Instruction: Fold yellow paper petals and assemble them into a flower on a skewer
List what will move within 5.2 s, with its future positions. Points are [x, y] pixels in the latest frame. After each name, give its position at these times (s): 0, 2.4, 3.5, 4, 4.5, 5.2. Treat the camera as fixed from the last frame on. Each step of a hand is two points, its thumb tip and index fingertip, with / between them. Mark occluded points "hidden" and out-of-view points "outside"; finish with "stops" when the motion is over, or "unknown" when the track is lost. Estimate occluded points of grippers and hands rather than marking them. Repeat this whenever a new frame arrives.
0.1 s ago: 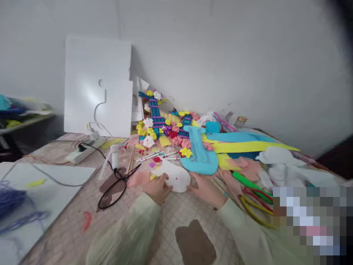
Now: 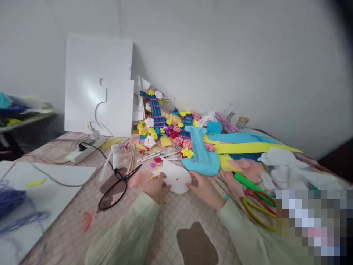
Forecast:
white guitar-shaped cutout: [175, 177] [157, 154] stops
yellow paper square: [226, 163] [229, 165] [242, 161] [192, 199] [181, 189] [192, 213]
green utility knife: [251, 185] [251, 185] [251, 185] [251, 185] [251, 185] [246, 178]
left hand: [169, 187]/[167, 181] [156, 176]/[160, 175] [159, 176]/[159, 175] [185, 191]/[184, 190] [176, 184]/[174, 188] [186, 201]/[186, 205]
right hand: [188, 185]/[188, 175] [234, 168]/[232, 163] [249, 157]/[246, 155] [187, 189]/[186, 187] [186, 186]/[183, 189] [242, 176]/[241, 176]

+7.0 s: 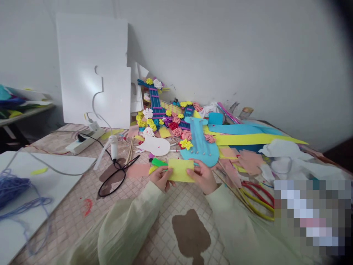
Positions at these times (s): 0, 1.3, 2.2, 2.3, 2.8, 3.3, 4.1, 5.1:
yellow paper square: [181, 171] [184, 177] [185, 181] [186, 181] [187, 181] [188, 178] [188, 177] [183, 190]
left hand: [174, 168]/[172, 170] [186, 179]/[182, 174] [185, 178]/[186, 180] [185, 178]/[186, 181] [184, 179]/[186, 183] [184, 178]/[185, 182] [183, 178]/[183, 184] [184, 179]/[184, 180]
right hand: [188, 170]/[188, 160] [191, 177]/[191, 166] [193, 175]/[190, 178] [193, 174]/[191, 177] [193, 173]/[191, 176] [189, 178]/[189, 179] [190, 177]/[190, 185] [189, 178]/[188, 180]

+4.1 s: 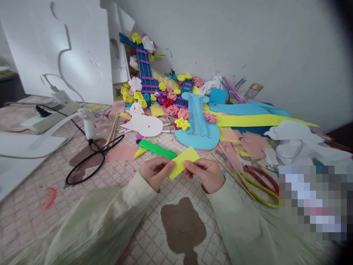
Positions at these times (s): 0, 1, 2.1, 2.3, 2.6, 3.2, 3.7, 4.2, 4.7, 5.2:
yellow paper square: [183, 163] [175, 179] [170, 169] [170, 168] [167, 165] [168, 165] [175, 170] [174, 171] [174, 177] [171, 179]
left hand: [175, 164]/[175, 170] [176, 165]/[177, 166] [169, 156]/[168, 157] [167, 155]/[167, 156] [166, 152]/[164, 154] [165, 152]/[164, 154] [169, 155]/[171, 160] [177, 170]/[171, 171] [179, 168]/[178, 165] [176, 166]/[175, 170]
right hand: [185, 163]/[184, 171] [184, 164]/[182, 166] [172, 179]/[173, 180] [172, 180]/[173, 179] [171, 183]/[172, 180] [171, 183]/[176, 186] [179, 173]/[180, 176] [176, 182]/[183, 167] [184, 167]/[186, 170] [188, 170]/[182, 169]

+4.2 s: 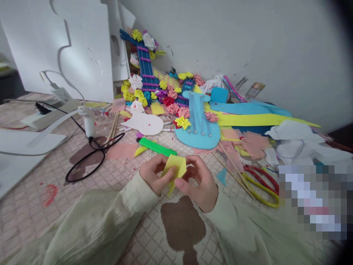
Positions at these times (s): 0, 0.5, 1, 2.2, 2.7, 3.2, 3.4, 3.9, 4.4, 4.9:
yellow paper square: [175, 169] [175, 176] [172, 177] [176, 185] [176, 186] [175, 183] [175, 183] [175, 183] [172, 180] [172, 180]
left hand: [177, 168]/[171, 170] [179, 167]/[179, 163] [176, 164]/[176, 168] [182, 178]/[181, 178] [182, 179]/[180, 180] [181, 177]/[178, 181] [181, 176]/[177, 181] [180, 174]/[176, 181] [179, 170]/[173, 177] [178, 171]/[173, 177]
right hand: [177, 180]/[184, 165] [184, 166]/[186, 168] [188, 168]/[183, 167] [180, 167]/[179, 168] stops

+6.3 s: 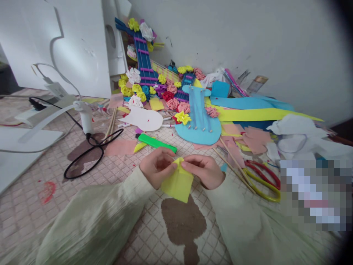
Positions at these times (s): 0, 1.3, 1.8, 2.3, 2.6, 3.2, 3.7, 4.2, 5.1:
yellow paper square: [178, 182] [176, 185] [174, 184] [175, 185] [176, 187] [178, 179] [178, 178] [179, 174] [171, 164]
left hand: [178, 166]/[174, 158] [181, 170]/[176, 162] [180, 171]/[177, 162] [179, 170]/[177, 161] [178, 168]/[176, 161] [175, 162]/[170, 158] [175, 161]/[170, 156] [178, 172]/[171, 175] [175, 158]/[172, 158]
right hand: [181, 165]/[181, 164] [180, 165]/[178, 168] [179, 166]/[179, 168] [180, 166]/[179, 169] [178, 167]/[177, 170] [185, 160]/[184, 162] [185, 159]/[184, 161] [189, 155]/[185, 159] [183, 162]/[182, 165]

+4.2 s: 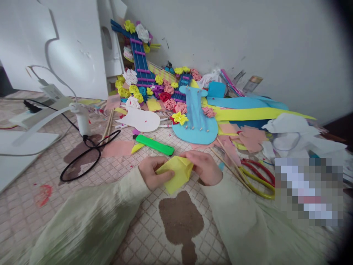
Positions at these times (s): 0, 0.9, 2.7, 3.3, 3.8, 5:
yellow paper square: [176, 174] [168, 165] [172, 178] [173, 180] [173, 180] [170, 174]
left hand: [175, 173]/[168, 175] [171, 158]/[169, 158] unknown
right hand: [185, 155]/[181, 159] [179, 162]/[179, 165] [178, 164]/[177, 166] [178, 163]/[177, 165] [177, 162]/[177, 164] [176, 165]/[174, 167]

